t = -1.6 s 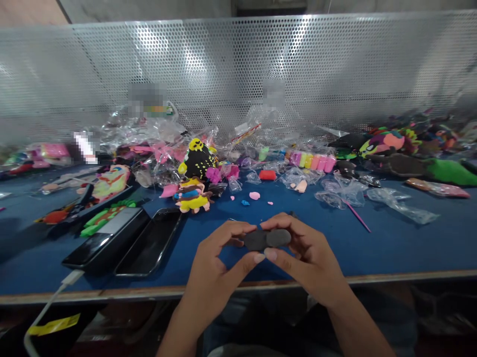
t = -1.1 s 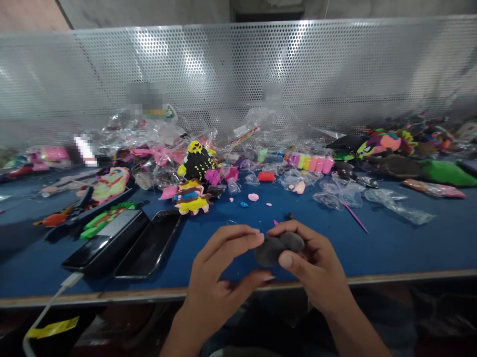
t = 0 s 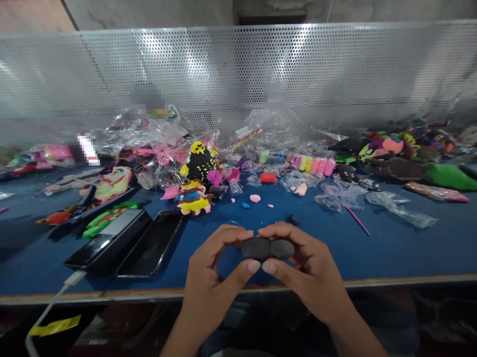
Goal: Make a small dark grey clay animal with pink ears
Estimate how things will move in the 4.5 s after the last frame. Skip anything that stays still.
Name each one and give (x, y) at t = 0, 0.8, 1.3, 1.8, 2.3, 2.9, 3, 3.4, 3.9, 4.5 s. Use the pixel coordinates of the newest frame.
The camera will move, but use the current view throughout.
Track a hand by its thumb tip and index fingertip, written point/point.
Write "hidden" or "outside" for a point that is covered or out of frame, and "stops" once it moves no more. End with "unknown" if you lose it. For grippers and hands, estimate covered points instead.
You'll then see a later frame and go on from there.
dark grey clay body: (268, 248) (255, 243) (221, 220) (211, 219) (214, 218) (216, 218) (219, 216) (225, 222) (231, 226) (248, 245)
small dark clay scrap: hidden hidden (243, 247) (262, 239) hidden hidden hidden hidden hidden hidden
small dark clay lump: (292, 219) (292, 219) (292, 219) (292, 219) (297, 215) (287, 182) (277, 173) (273, 190) hidden hidden
left hand: (253, 256)/(250, 236) (243, 240)/(251, 235) (213, 218)/(218, 216) (209, 217)/(210, 214) (209, 218)/(209, 215) (213, 218)/(212, 216) (218, 220)/(215, 216) (220, 219)/(230, 220) (237, 235)/(233, 224) (248, 252)/(255, 235)
right hand: (260, 261)/(260, 236) (260, 250)/(256, 229) (274, 227)/(270, 213) (255, 232)/(251, 236) (296, 213)/(290, 215) (282, 185)/(281, 184) (273, 179)/(272, 176) (272, 190)/(271, 191) (272, 195)/(272, 195) (261, 192)/(259, 191)

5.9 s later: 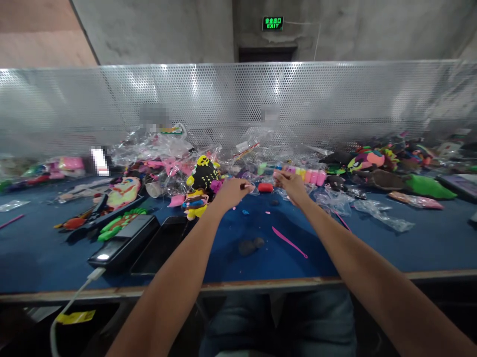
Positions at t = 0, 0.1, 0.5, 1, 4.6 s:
small clear plastic wrapper: (279, 178) (270, 179) (259, 187) (257, 186) hidden
left hand: (253, 187)/(253, 190) (254, 194)/(255, 191) (261, 196)/(261, 187) (261, 186)/(261, 185) unknown
right hand: (274, 172)/(274, 172) (267, 178)/(268, 176) (260, 182)/(266, 189) (260, 181)/(260, 193) (242, 178)/(232, 177)

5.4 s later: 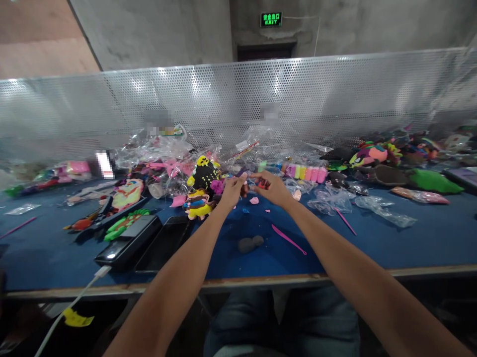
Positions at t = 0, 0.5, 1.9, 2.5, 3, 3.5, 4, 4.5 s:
left hand: (249, 173)/(244, 190) (254, 177)/(254, 184) (256, 181)/(254, 179) (254, 178)/(253, 183) (255, 178)/(253, 184) (255, 176)/(250, 180) (257, 180)/(254, 182) (258, 181)/(255, 184)
right hand: (250, 188)/(248, 178) (252, 187)/(250, 177) (256, 185)/(251, 177) (259, 182)/(254, 177) (256, 183)/(253, 178) (252, 182)/(255, 183) (253, 181)/(255, 183) (256, 176)/(255, 184)

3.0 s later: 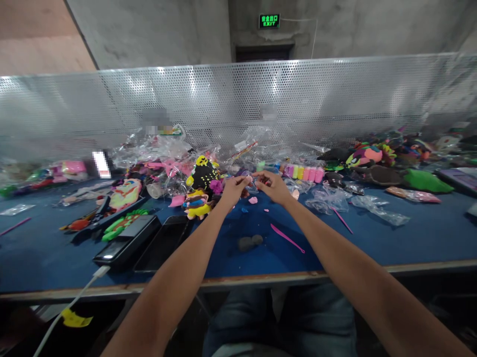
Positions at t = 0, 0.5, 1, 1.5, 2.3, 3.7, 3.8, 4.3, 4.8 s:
right hand: (255, 183)/(252, 177) (251, 182)/(254, 182) (252, 181)/(255, 183) (255, 176)/(254, 183) (257, 173)/(257, 183) (253, 180)/(256, 185) stops

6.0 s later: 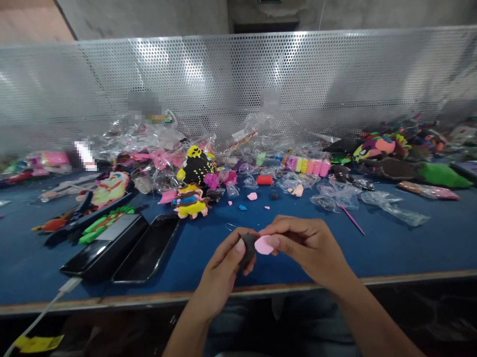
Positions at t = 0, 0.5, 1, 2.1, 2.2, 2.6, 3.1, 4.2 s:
dark grey clay body: (247, 248) (246, 249) (244, 250) (251, 253) (251, 253) (252, 256) (253, 254) (249, 272)
flat light pink clay piece: (264, 245) (254, 247) (251, 242) (263, 248) (264, 250) (266, 250) (265, 254) (250, 259)
left hand: (243, 239)/(259, 241) (244, 241)/(259, 240) (241, 237)/(254, 241) (259, 256)/(264, 246) (259, 259)/(264, 247) (261, 259)/(259, 238) (255, 253)/(262, 240) (246, 247)/(256, 253)
right hand: (263, 237)/(259, 237) (254, 240)/(256, 240) (268, 249)/(254, 243) (265, 248)/(259, 242) (268, 250)/(262, 242) (273, 248)/(265, 241) (269, 258)/(260, 247) (269, 285)/(263, 257)

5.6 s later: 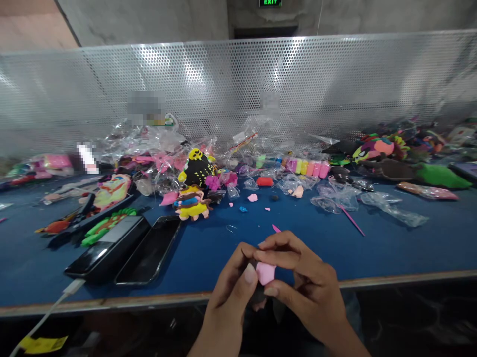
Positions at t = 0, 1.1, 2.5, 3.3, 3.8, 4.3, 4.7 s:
dark grey clay body: (257, 282) (256, 283) (256, 264) (245, 259) (235, 246) (251, 261) (250, 262)
flat light pink clay piece: (265, 272) (262, 276) (278, 262) (256, 258) (243, 243) (260, 261) (260, 262)
pink plastic sculpting knife: (277, 230) (277, 230) (277, 230) (281, 239) (284, 228) (302, 238) (289, 239)
left hand: (253, 260)/(267, 266) (255, 264)/(262, 271) (257, 272)/(251, 250) (243, 262)/(255, 249) (245, 249)/(247, 239) (261, 260)/(267, 266) (264, 262)/(271, 264)
right hand: (262, 283)/(256, 256) (267, 275)/(259, 265) (273, 268)/(271, 253) (281, 233)/(282, 238) (283, 229)/(276, 231) (288, 239)/(278, 254) (276, 242)/(272, 259)

